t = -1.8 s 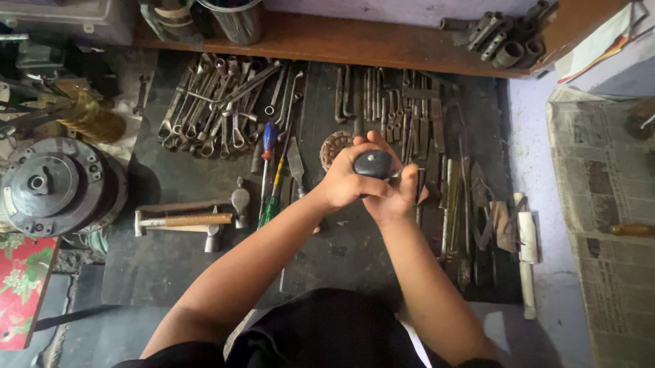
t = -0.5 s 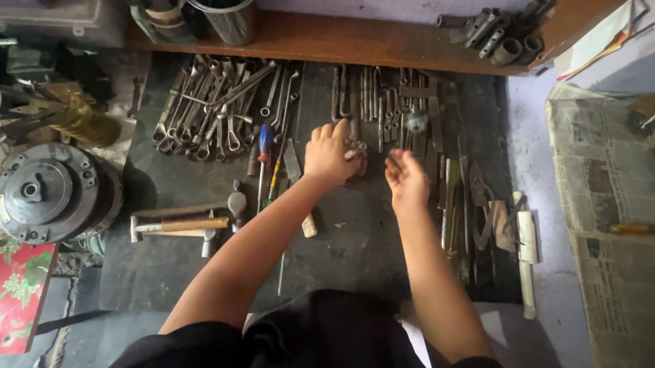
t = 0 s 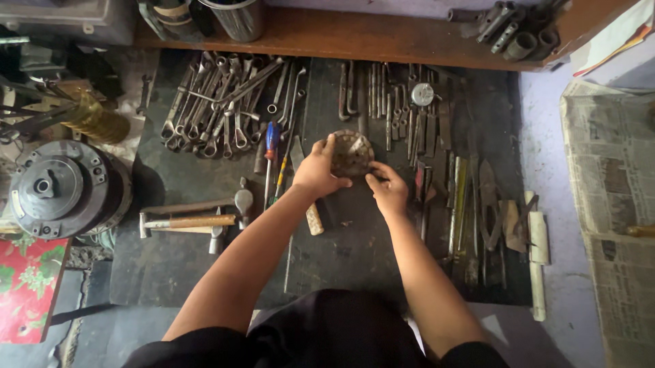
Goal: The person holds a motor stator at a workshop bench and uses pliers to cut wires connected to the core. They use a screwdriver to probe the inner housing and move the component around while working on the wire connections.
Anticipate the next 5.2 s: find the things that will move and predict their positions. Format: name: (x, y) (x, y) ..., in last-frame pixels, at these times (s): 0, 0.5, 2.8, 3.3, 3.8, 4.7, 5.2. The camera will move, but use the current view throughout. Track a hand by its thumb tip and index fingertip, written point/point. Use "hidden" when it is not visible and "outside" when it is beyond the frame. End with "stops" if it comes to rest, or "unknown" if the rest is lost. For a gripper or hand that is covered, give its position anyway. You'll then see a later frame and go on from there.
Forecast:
red-handled cutting pliers: hidden hidden hidden hidden (289, 91) (390, 180) (394, 179)
right hand: (367, 177)/(373, 164) (366, 170)/(375, 154) (363, 181)/(362, 176) (363, 181)/(362, 177) (350, 183)/(355, 155) (382, 194)/(381, 180) (388, 194)/(398, 170)

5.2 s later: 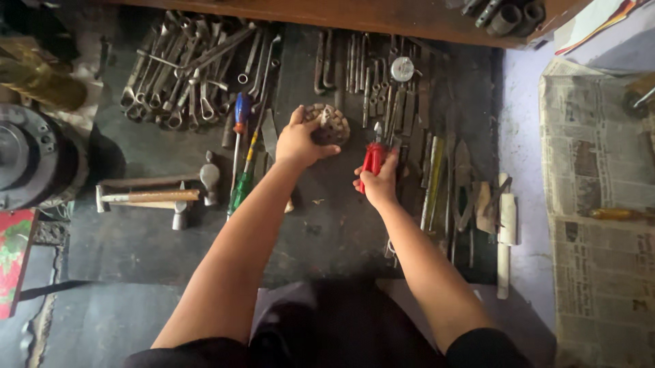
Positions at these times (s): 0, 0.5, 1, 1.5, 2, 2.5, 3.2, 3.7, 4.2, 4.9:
red-handled cutting pliers: (372, 159) (351, 162) (335, 155) (341, 154) (331, 146) (342, 151) (344, 155) (343, 155) (343, 152) (347, 156)
left hand: (337, 155)/(321, 118) (331, 161)/(323, 124) (333, 158)/(325, 125) (330, 162)/(324, 120) (330, 159)/(323, 123) (320, 163)/(321, 125) (313, 137)/(311, 102) (324, 171)/(309, 98) (323, 170)/(303, 100) (321, 152)/(315, 125)
right hand: (366, 174)/(377, 150) (364, 182)/(354, 174) (346, 171)/(349, 164) (354, 167)/(357, 161) (344, 162)/(349, 160) (348, 167)/(356, 153) (342, 176)/(357, 167) (345, 173)/(356, 160) (351, 165)/(358, 148) (363, 162)/(361, 149)

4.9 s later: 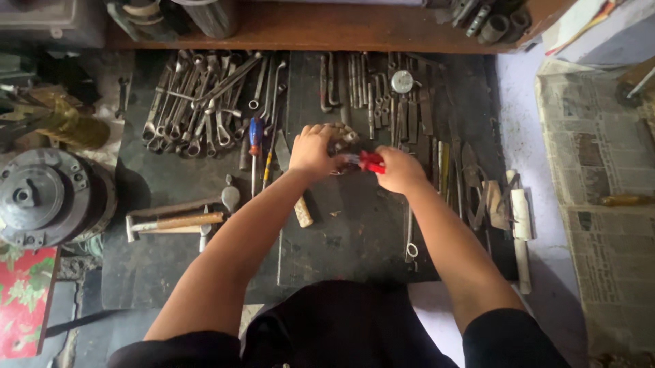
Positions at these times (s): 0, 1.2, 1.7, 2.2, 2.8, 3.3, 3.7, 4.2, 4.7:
red-handled cutting pliers: (370, 162) (382, 150) stops
left hand: (342, 163)/(334, 138) (339, 163)/(333, 156) (329, 156)/(326, 151) (344, 176)/(324, 120) (341, 179)/(326, 119) (337, 180)/(328, 119) (332, 180)/(331, 119) (327, 179)/(336, 122) (326, 178)/(336, 121)
right hand: (382, 170)/(379, 158) (344, 167)/(349, 142) (344, 170)/(349, 144) (343, 164)/(345, 151) (341, 165)/(347, 155) (348, 155)/(349, 152) (353, 153)/(353, 151) (352, 160)/(350, 158) (349, 159)/(350, 157)

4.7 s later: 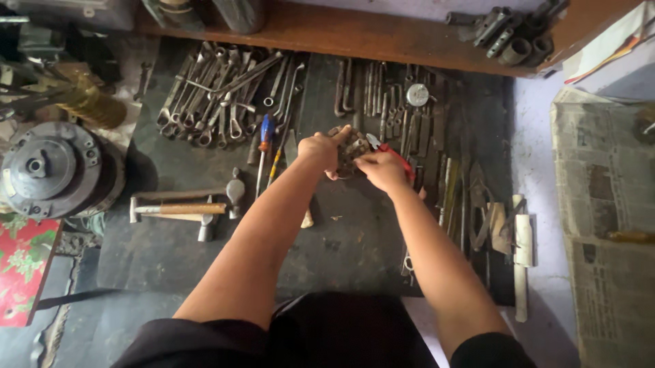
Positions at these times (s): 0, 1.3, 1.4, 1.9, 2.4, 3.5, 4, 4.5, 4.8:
left hand: (334, 180)/(349, 124) (346, 187)/(347, 122) stops
right hand: (358, 163)/(359, 161) (360, 167)/(358, 161) (361, 165)/(359, 160) (351, 167)/(352, 157) (357, 154)/(356, 155) (353, 158)/(356, 148) (358, 156)/(361, 154) (354, 160)/(358, 158) (359, 154)/(357, 152)

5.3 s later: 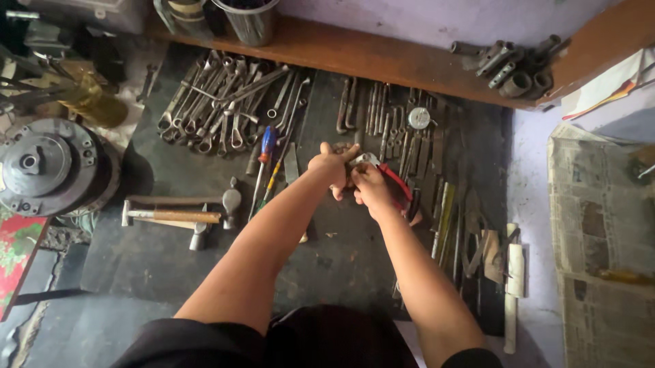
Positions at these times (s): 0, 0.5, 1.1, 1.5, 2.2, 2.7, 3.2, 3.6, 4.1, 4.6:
left hand: (337, 201)/(357, 146) (333, 200)/(357, 146) (332, 201)/(358, 145) (336, 202)/(359, 146) (336, 198)/(356, 147) (343, 183)/(337, 170) (342, 180)/(342, 174) (340, 184)/(345, 172) (345, 188)/(341, 172) (347, 196)/(341, 143)
right hand: (353, 171)/(354, 173) (347, 175)/(346, 176) (360, 182)/(363, 177) (352, 202)/(357, 163) (349, 188)/(354, 167) (349, 187)/(355, 175) (348, 185)/(355, 176) (348, 186)/(355, 175) (348, 188)/(358, 185) (355, 183)/(361, 191)

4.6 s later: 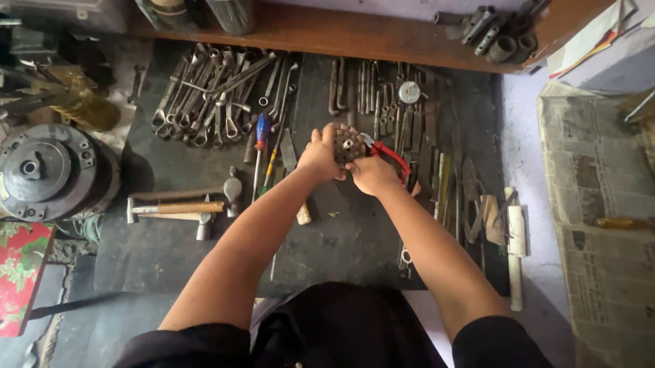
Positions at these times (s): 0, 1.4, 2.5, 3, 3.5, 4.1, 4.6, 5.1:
red-handled cutting pliers: (389, 157) (379, 150) (390, 153) (390, 153) (390, 153) (384, 161) (360, 166) (350, 160)
left hand: (343, 178)/(331, 126) (341, 182)/(338, 123) (334, 167)/(336, 125) (340, 182)/(336, 124) (341, 183)/(336, 124) (337, 184)/(338, 124) stops
right hand: (349, 164)/(357, 171) (385, 150)/(381, 155) (332, 169)/(338, 176) (358, 166)/(365, 152) (350, 166)/(351, 151) (395, 172)/(395, 168) (378, 176)/(374, 176) (381, 169)/(376, 171)

